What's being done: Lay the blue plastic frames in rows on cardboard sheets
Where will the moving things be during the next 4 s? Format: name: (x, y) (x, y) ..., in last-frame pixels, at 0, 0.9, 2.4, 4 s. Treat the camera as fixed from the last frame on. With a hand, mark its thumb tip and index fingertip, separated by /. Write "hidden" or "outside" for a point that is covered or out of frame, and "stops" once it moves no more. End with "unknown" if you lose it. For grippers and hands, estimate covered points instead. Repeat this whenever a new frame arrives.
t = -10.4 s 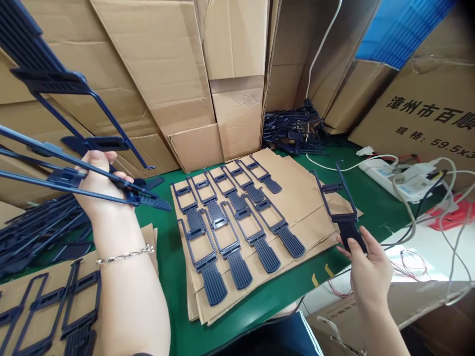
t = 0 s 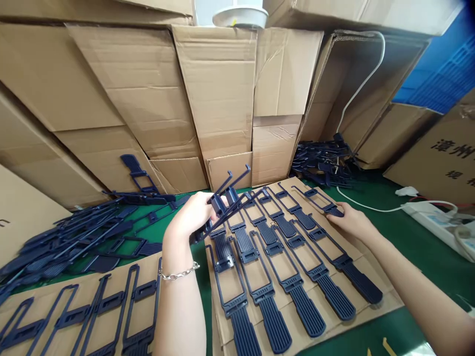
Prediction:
bunch of blue plastic frames: (223, 206) (211, 189) (242, 192) (212, 209)
blue plastic frame with ribbed paddle: (324, 204) (312, 197) (314, 201) (314, 201)
left hand: (218, 209)/(216, 214) (221, 189)/(223, 185) (247, 178)/(251, 195) (238, 189)/(238, 192)
right hand: (329, 213)/(336, 205) (312, 198)/(318, 193) (255, 218)/(254, 217) unknown

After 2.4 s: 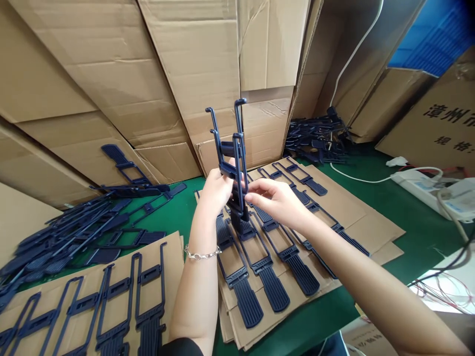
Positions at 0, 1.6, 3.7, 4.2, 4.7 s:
bunch of blue plastic frames: (232, 173) (203, 193) (209, 173) (185, 186) (155, 202)
blue plastic frame with ribbed paddle: (239, 193) hidden (359, 218) stops
left hand: (235, 157)/(242, 176) (227, 169)/(229, 175) (207, 174)/(206, 176) unknown

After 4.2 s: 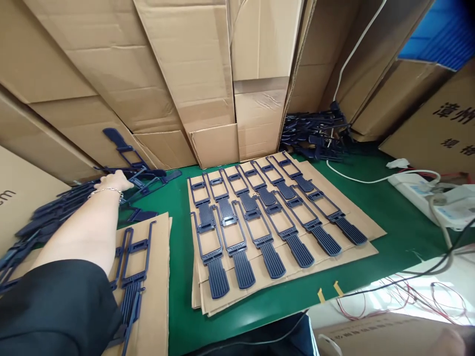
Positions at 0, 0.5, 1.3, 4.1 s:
blue plastic frame with ribbed paddle: (312, 224) (312, 224) (312, 224) (206, 306)
bunch of blue plastic frames: (172, 171) (142, 183) (142, 183) hidden
blue plastic frame with ribbed paddle: (295, 174) (295, 174) (295, 174) (209, 217)
blue plastic frame with ribbed paddle: (335, 215) (335, 215) (335, 215) (237, 293)
cardboard sheet with rows of blue frames: (273, 220) (273, 220) (273, 220) (145, 296)

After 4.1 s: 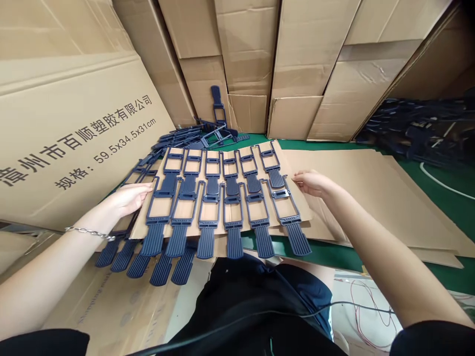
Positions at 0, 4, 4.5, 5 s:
cardboard sheet with rows of blue frames: (221, 198) (199, 175) stops
blue plastic frame: hidden (238, 141) (253, 142) (261, 139)
left hand: (153, 191)/(158, 184) (230, 147)/(227, 135) (236, 142)/(233, 143) (253, 132)/(249, 136)
right hand: (289, 181)/(293, 177) (370, 217)/(366, 215) (367, 216)/(362, 215) (362, 216)/(355, 216)

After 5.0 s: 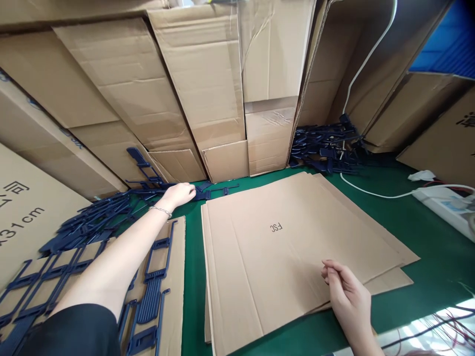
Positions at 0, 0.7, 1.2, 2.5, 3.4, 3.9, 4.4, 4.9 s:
blue plastic frame: (209, 192) (216, 191) (216, 190) (224, 188) stops
blue plastic frame: hidden hidden hidden hidden hidden (156, 211) (156, 211) (168, 202)
left hand: (196, 190)/(194, 193) (208, 180)/(214, 177) (211, 180)/(212, 175) (220, 191)/(220, 190) (209, 196)/(218, 192) (164, 194)/(167, 183) (143, 217)/(143, 209) (157, 213)/(161, 196)

